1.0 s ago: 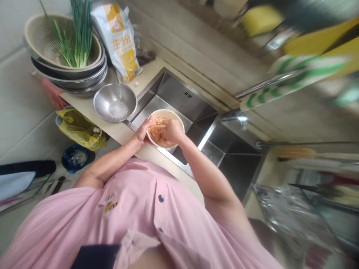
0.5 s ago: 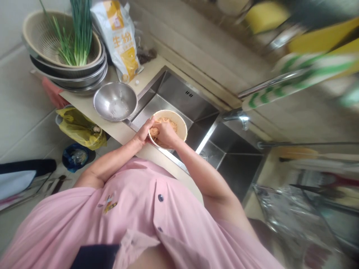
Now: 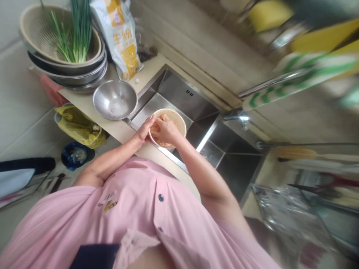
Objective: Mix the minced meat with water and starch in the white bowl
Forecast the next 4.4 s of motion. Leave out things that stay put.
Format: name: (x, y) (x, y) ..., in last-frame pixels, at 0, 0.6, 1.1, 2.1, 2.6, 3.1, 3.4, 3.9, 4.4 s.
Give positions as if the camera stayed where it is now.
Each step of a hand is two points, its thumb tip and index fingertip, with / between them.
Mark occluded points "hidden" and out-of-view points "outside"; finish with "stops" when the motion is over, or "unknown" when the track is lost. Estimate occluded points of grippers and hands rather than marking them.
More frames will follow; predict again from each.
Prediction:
right hand: (154, 132)/(152, 121) (159, 138)/(155, 122) (159, 129)/(156, 125) (158, 138)/(155, 119) (162, 132)/(156, 123) (161, 131)/(155, 127) (156, 132)/(156, 119) (166, 129)/(161, 125) (160, 130)/(155, 131)

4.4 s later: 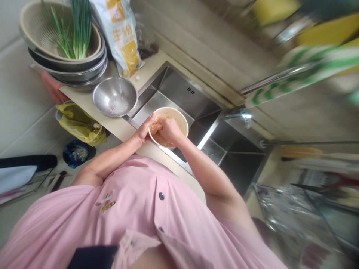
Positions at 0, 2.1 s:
right hand: (160, 128)/(155, 128) (155, 128)/(154, 117)

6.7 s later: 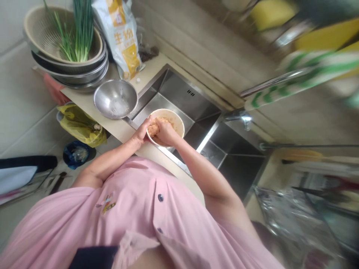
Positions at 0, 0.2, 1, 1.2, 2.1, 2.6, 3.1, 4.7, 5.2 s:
right hand: (156, 130)/(152, 128) (158, 129)/(159, 119) (154, 137)/(155, 122) (153, 132)/(150, 123) (160, 128)/(159, 118) (163, 127)/(160, 122) (158, 129)/(154, 123) (150, 135)/(152, 121) (155, 128)/(153, 119)

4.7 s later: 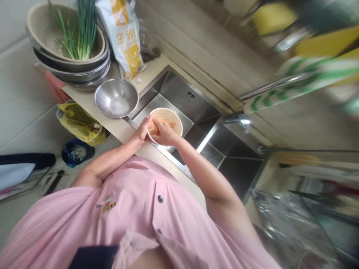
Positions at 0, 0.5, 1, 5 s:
right hand: (150, 135)/(152, 121) (155, 129)/(153, 120) (159, 127)/(160, 120) (166, 127)/(160, 123)

